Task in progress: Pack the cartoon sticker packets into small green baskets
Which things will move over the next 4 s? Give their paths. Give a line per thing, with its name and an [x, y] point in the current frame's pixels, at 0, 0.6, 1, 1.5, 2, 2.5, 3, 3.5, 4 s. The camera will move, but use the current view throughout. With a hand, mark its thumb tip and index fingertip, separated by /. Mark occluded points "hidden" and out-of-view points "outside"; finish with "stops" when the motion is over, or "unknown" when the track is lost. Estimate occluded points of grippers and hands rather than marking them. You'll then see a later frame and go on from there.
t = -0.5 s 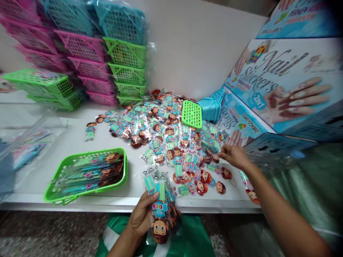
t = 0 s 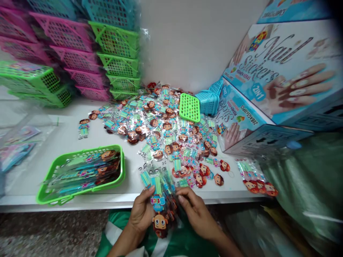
bunch of cartoon sticker packets: [162, 203] [154, 213] [154, 210] [150, 213] [148, 210] [148, 208] [147, 206] [148, 198] [147, 199]
brown-haired cartoon sticker packet: [184, 148] [184, 148] [184, 148] [184, 148] [177, 150] [153, 208] hidden hidden hidden
brown-haired cartoon sticker packet: [168, 141] [168, 141] [168, 141] [168, 141] [168, 141] [168, 141] [164, 143] [169, 152] [160, 190]
left hand: [157, 187]/[161, 178] [154, 199]/[155, 185] [152, 195]/[154, 180] [149, 199]/[150, 188] [145, 196]/[147, 184] [145, 189]/[150, 184] [145, 188]/[149, 184] [143, 184]/[147, 180] [142, 181]/[147, 172]
right hand: [180, 199]/[175, 199] [196, 145]/[197, 147] [207, 141]/[206, 144] [183, 159]/[185, 162] [177, 152]/[182, 152] [160, 195]/[153, 195] [154, 154]/[156, 147] [159, 144]/[163, 149] [154, 176]/[158, 180]

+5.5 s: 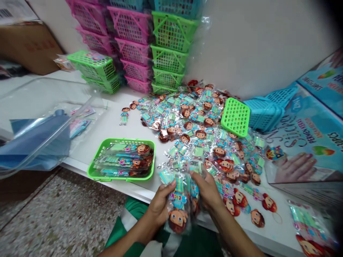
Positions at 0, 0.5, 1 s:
bunch of cartoon sticker packets: [181, 200] [178, 206] [180, 216]
left hand: [177, 183]/[182, 178] [178, 186]/[182, 183] [180, 203]/[181, 187]
right hand: [192, 171]/[189, 164] [188, 160]/[192, 134] [194, 177]/[186, 171]

